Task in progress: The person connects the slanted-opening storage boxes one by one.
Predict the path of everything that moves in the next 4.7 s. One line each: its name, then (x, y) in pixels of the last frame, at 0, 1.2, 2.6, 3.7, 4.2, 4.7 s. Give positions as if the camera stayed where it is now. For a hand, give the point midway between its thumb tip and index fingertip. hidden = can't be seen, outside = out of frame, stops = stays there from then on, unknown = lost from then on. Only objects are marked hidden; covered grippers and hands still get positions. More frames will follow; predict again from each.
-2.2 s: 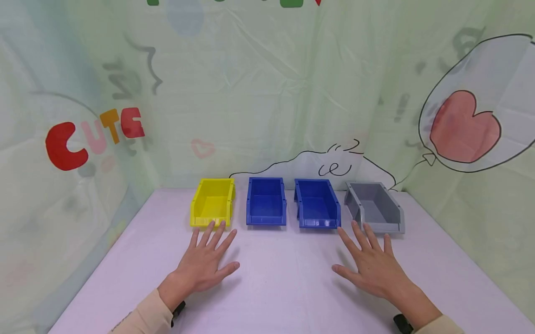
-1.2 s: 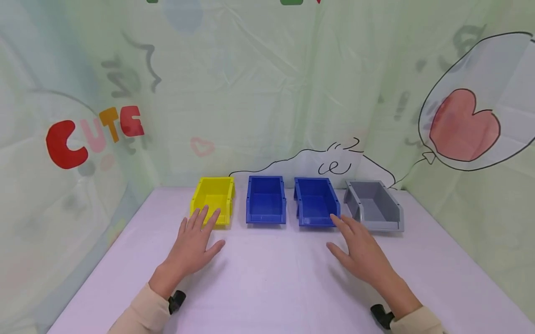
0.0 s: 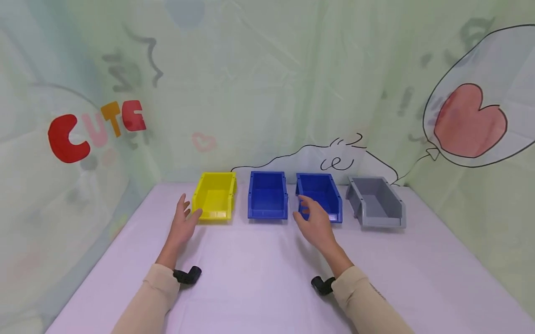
blue storage bin: (267, 196) (267, 195) (262, 187) (254, 187) stops
right hand: (308, 203) (294, 195) (293, 195) (283, 194) stops

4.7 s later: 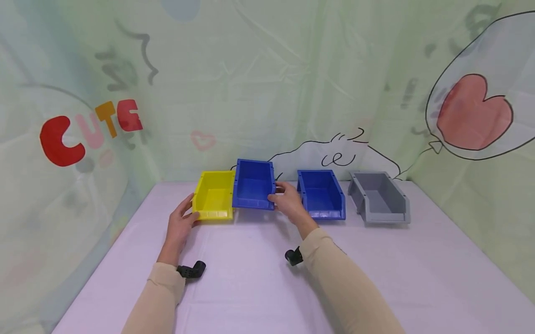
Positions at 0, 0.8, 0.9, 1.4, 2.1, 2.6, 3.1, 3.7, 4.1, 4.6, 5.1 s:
blue storage bin: (254, 185) (253, 182) (254, 183) (256, 184) (264, 185) stops
left hand: (209, 202) (209, 202) (209, 202) (210, 202) (219, 204) stops
right hand: (284, 189) (283, 185) (284, 184) (286, 188) (295, 188) (295, 185) (295, 183) (268, 183) (256, 190) stops

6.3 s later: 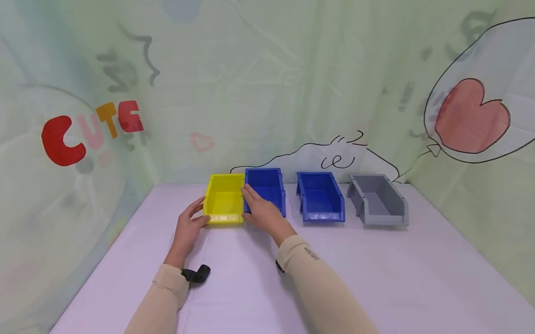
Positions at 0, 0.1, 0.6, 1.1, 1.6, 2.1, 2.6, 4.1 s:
right hand: (254, 201) (254, 201) (255, 204) (255, 205) (254, 207) (254, 208) (253, 202) (296, 186)

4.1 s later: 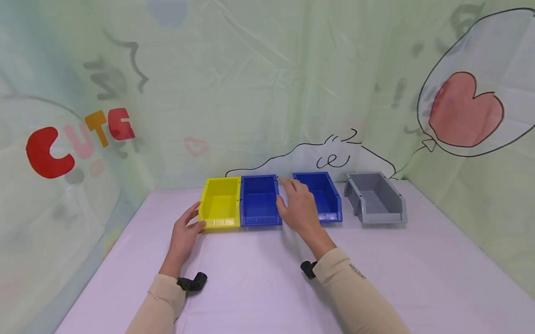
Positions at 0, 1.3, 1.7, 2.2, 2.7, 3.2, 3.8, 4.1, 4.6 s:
blue storage bin: (318, 197) (318, 197) (316, 197) (317, 197) (316, 198) (316, 198) (313, 192) (311, 189) (308, 185)
right hand: (291, 187) (344, 192) (349, 196) (349, 199) (348, 200) (347, 199) (344, 193) (343, 191) (340, 188)

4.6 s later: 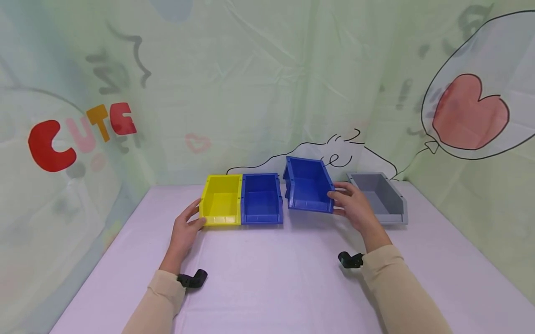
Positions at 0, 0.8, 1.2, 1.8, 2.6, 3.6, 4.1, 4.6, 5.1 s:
right hand: (342, 188) (337, 187) (336, 185) (335, 186) (335, 187) (322, 180) (307, 183) (295, 192) (293, 195)

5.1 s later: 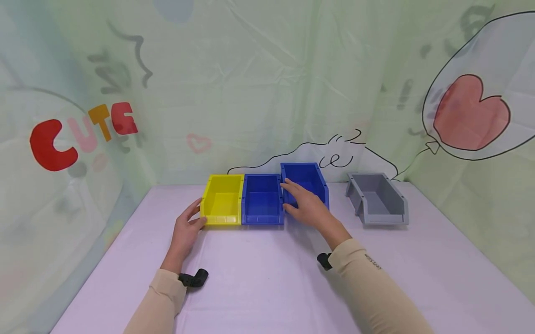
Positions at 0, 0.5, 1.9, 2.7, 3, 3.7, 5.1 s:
blue storage bin: (304, 188) (303, 190) (303, 195) stops
right hand: (294, 195) (294, 196) (294, 200) (293, 204) (293, 205) (293, 206) (305, 191)

